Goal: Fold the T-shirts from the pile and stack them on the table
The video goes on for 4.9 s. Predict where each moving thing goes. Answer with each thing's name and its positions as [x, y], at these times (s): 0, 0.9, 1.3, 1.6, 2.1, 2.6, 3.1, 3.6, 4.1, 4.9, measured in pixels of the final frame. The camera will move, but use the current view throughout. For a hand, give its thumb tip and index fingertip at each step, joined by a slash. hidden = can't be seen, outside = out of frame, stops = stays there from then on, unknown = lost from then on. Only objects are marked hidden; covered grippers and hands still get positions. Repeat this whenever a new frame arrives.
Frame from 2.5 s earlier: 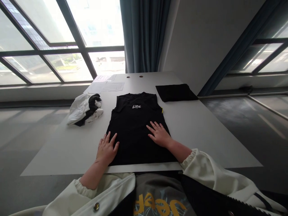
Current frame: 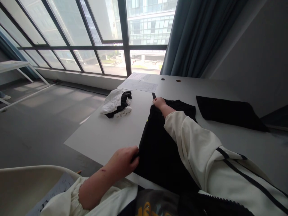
black T-shirt with yellow and white print: [161, 144] [168, 141] [166, 139] [167, 137] [167, 136] [172, 138] [171, 134] [171, 133] [169, 134] [164, 135]
left hand: [136, 159]/[135, 160] [155, 158]/[160, 147] [157, 159]/[161, 147] [154, 159]/[161, 148] [154, 161]/[163, 149] [163, 159]/[166, 152] [212, 197]/[220, 203] [199, 186]/[201, 187] [173, 184]/[172, 184] [166, 183]/[165, 178]
right hand: [154, 102]/[153, 103] [157, 105]/[157, 104] [158, 98]/[157, 96] [162, 100]/[162, 97] [156, 103]/[159, 99] [187, 106]/[187, 105] [190, 111]/[187, 111] [193, 105]/[189, 104] unknown

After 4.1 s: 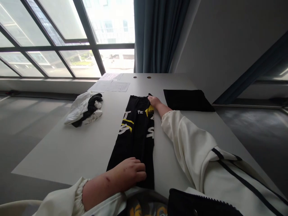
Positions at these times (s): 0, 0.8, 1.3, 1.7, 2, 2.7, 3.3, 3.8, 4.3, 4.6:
black T-shirt with yellow and white print: [136, 131] [136, 132] [135, 130] [134, 132] [134, 130] [134, 134] [135, 138] [137, 132] [139, 130] [137, 129]
left hand: [141, 179]/[140, 179] [133, 180]/[135, 175] [126, 161]/[130, 152] [117, 179]/[124, 171] [108, 165]/[120, 163] [108, 160]/[115, 158] [114, 165]/[119, 160] [121, 144]/[123, 143] [125, 135]/[126, 134] [128, 138]/[131, 136]

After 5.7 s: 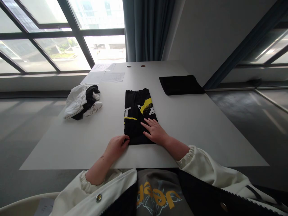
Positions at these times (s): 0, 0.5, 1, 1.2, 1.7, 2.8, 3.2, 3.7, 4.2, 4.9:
black T-shirt with yellow and white print: [139, 116] [139, 116] [141, 117] [140, 117] [140, 118] [141, 119] [141, 116] [142, 123] [142, 123] [142, 127]
left hand: [127, 141]/[129, 141] [128, 136]/[130, 133] [131, 129]/[130, 120] [127, 123]/[126, 121] [125, 123]/[125, 123] [130, 92]/[130, 87] [127, 91]/[124, 84] [127, 113]/[131, 111] [129, 115]/[132, 116] [140, 113]/[141, 106]
right hand: [144, 132]/[141, 123] [143, 132]/[140, 123] [146, 129]/[142, 121] [150, 123]/[149, 120] [154, 120]/[153, 119] [149, 90]/[148, 89] [150, 92]/[151, 91] [155, 110]/[150, 108] [158, 114]/[154, 114] [141, 113]/[143, 105]

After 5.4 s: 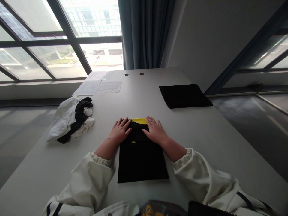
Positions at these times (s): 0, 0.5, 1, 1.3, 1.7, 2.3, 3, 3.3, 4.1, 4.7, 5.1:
black T-shirt with yellow and white print: [141, 148] [141, 148] [141, 147] [141, 145] [142, 154] [140, 159] [141, 161] [142, 160] [142, 156] [142, 156] [143, 159]
left hand: [131, 128]/[131, 120] [125, 124]/[123, 121] [125, 121]/[123, 116] [123, 121]/[122, 117] [119, 143]/[122, 141] [125, 177]/[128, 172] [127, 183]/[129, 182] [139, 159]/[141, 146] [131, 156]/[130, 143] [121, 150]/[121, 142] [123, 147]/[122, 143]
right hand: [143, 129]/[145, 118] [147, 128]/[148, 115] [151, 124]/[151, 118] [154, 124]/[156, 118] [161, 143]/[160, 141] [160, 173]/[154, 171] [161, 175]/[160, 177] [148, 156]/[144, 143] [151, 151]/[152, 137] [158, 148]/[158, 139] [160, 150]/[158, 146]

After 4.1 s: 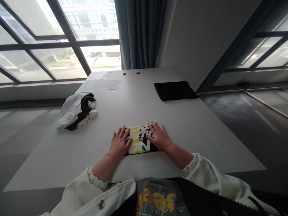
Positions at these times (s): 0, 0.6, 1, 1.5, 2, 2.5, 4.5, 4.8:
black T-shirt with yellow and white print: [139, 139] [139, 140] [139, 141] [144, 141] [133, 139] [133, 136] hidden [175, 89]
left hand: [129, 139]/[129, 129] [121, 134]/[121, 129] [123, 132]/[122, 130] [128, 136]/[128, 133] [119, 129]/[119, 127] [116, 128]/[116, 126] [119, 132]/[121, 128] [119, 132]/[121, 128]
right hand: [146, 135]/[148, 124] [152, 133]/[152, 126] [153, 132]/[152, 130] [156, 127]/[157, 123] [146, 141]/[142, 134] [144, 136]/[140, 126] unknown

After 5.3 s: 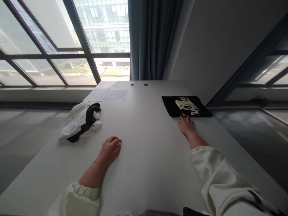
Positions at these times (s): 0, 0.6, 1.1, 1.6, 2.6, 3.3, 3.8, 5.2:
white T-shirt: [75, 119] [75, 119] [75, 119] [76, 117] [97, 107] [135, 135] [134, 136] [137, 132]
left hand: [118, 145]/[121, 141] [99, 133]/[99, 128] [78, 130]/[75, 128] [75, 130]/[76, 126] [109, 109]/[107, 105] [130, 161]/[136, 151] [120, 141]/[121, 142] [107, 136]/[105, 135]
right hand: [178, 121]/[181, 116] [170, 135]/[168, 129] [162, 153]/[157, 145] [161, 154]/[156, 145] [161, 152]/[157, 145] [154, 147]/[150, 146] [156, 144]/[156, 149] [166, 137]/[167, 135]

